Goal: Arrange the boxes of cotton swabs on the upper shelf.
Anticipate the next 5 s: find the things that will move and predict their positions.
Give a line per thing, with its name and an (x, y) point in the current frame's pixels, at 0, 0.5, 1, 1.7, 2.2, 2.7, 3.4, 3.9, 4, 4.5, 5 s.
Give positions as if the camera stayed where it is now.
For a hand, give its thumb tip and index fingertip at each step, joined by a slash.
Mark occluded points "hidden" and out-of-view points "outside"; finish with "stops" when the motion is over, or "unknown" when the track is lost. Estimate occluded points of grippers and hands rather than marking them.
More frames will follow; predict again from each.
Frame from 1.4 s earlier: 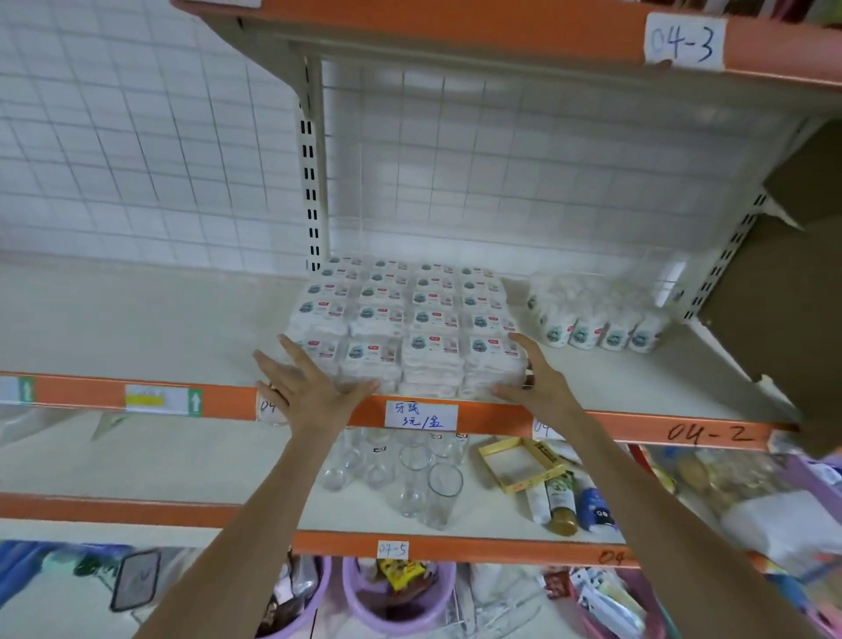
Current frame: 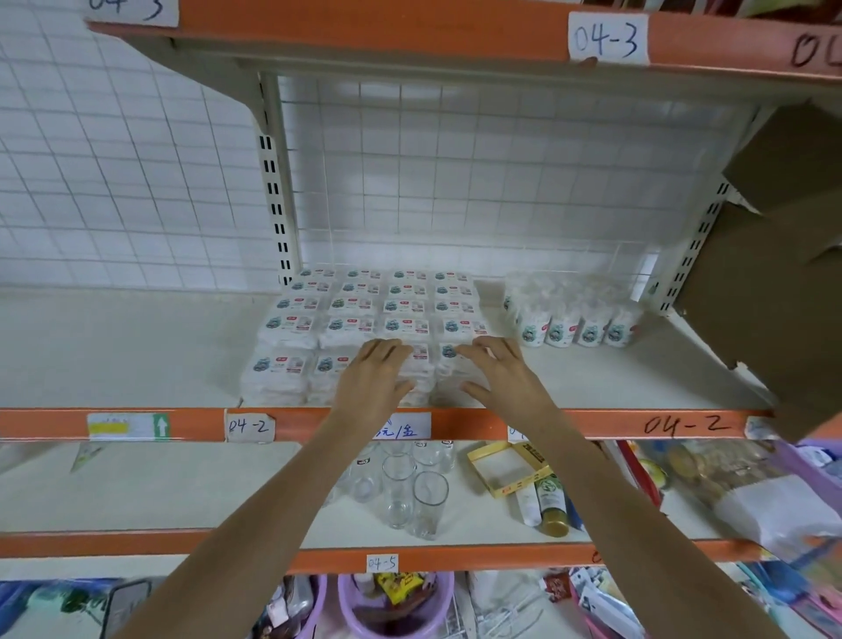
left hand: (404, 400)/(403, 360) (452, 378)/(418, 316) (447, 379)/(417, 317) (278, 332)/(263, 303) (278, 322)/(266, 312) (266, 366)/(246, 336) (265, 380)/(251, 386) (274, 383)/(261, 357) (275, 381)/(241, 340) (281, 381)/(264, 351) (278, 319)/(261, 312)
right hand: (463, 383)/(458, 347) (448, 348)/(464, 312) (447, 350)/(460, 322) (354, 339)/(345, 323) (346, 336)/(345, 321) (313, 367)/(307, 345) (295, 380)/(288, 356) (294, 382)/(286, 355) (310, 384)/(292, 351) (329, 385)/(306, 354) (457, 322)/(470, 309)

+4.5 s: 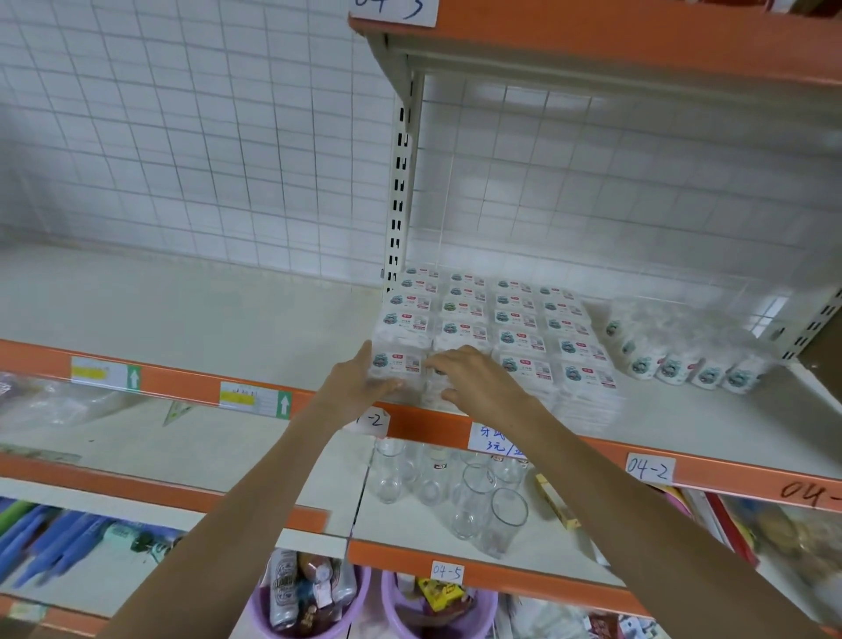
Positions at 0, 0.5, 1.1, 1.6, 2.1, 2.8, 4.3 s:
left hand: (402, 379)/(384, 347) (401, 317)/(379, 306) (519, 314)/(514, 291) (666, 339)/(664, 321) (674, 340)/(659, 321) (735, 357)/(722, 334) (542, 350)/(528, 324)
right hand: (445, 390)/(424, 356) (582, 345)/(592, 332) (665, 364)/(656, 359) (706, 352)/(690, 327) (712, 363)/(695, 334) (757, 368)/(739, 352) (594, 369)/(595, 344)

